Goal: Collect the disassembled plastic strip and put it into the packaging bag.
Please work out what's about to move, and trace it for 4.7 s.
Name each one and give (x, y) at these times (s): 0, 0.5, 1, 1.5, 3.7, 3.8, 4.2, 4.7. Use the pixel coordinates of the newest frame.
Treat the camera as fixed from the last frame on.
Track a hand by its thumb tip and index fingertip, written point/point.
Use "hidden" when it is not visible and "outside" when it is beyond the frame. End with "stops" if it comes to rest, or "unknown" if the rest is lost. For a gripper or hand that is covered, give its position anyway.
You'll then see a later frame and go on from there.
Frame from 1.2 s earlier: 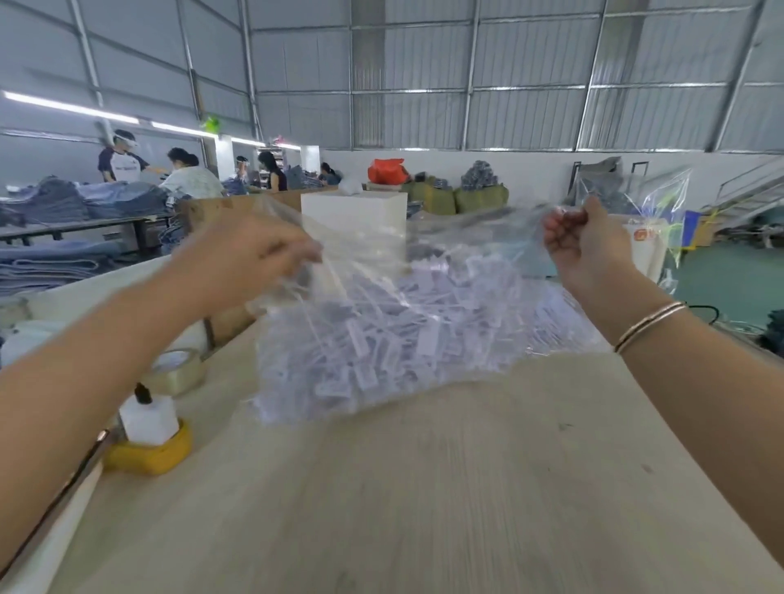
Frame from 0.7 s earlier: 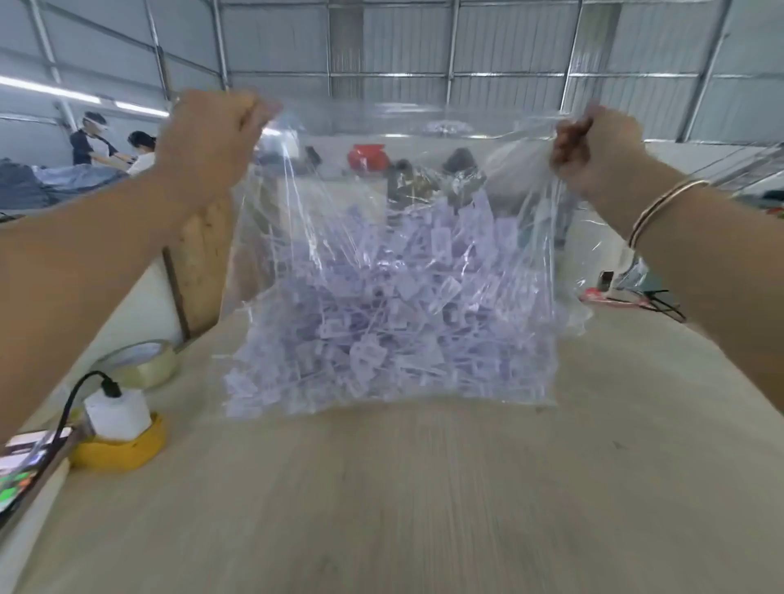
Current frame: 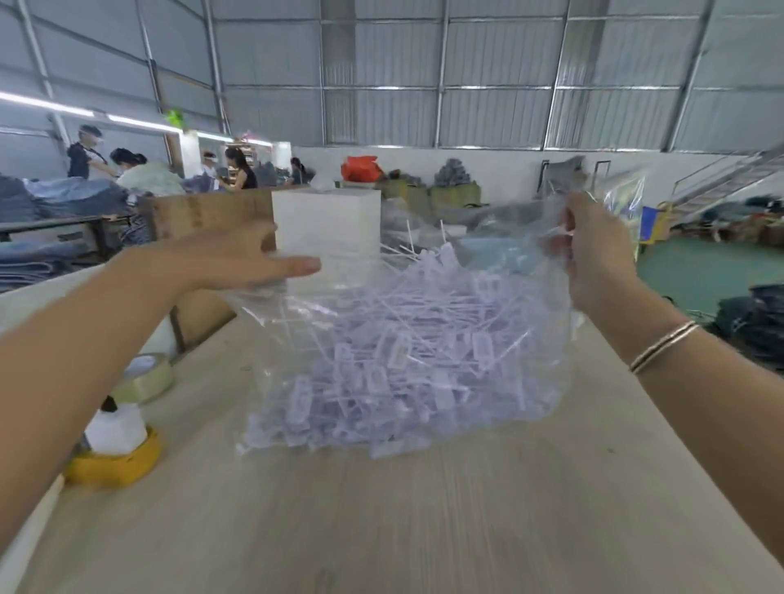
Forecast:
clear bag of loose white plastic tags: (410, 340) (417, 363) (404, 383) (414, 375) (418, 392) (417, 395) (410, 403) (407, 387)
left hand: (317, 259)/(301, 236) (355, 248)/(311, 271) (371, 291)/(349, 289) (368, 266)/(353, 308) (431, 327)/(416, 303) (424, 324)/(408, 327) (355, 350)/(342, 358) (397, 345)/(413, 313)
right hand: (567, 193)/(566, 217) (489, 293)/(510, 290) (421, 328)/(399, 309) (504, 297)/(474, 305) unknown

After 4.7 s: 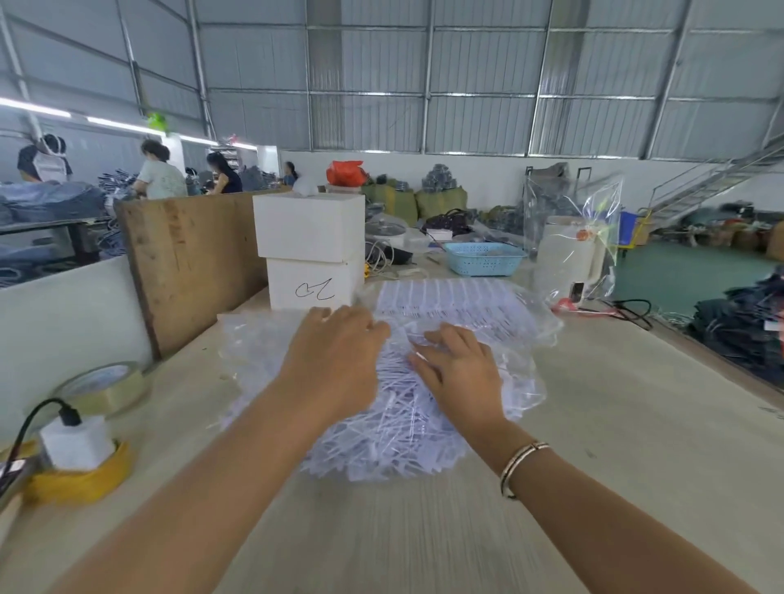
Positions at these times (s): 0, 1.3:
clear bag of loose white plastic tags: (386, 394) (280, 364)
left hand: (375, 352)/(392, 319) (326, 387)/(304, 327)
right hand: (411, 361)/(415, 352) (421, 381)/(435, 350)

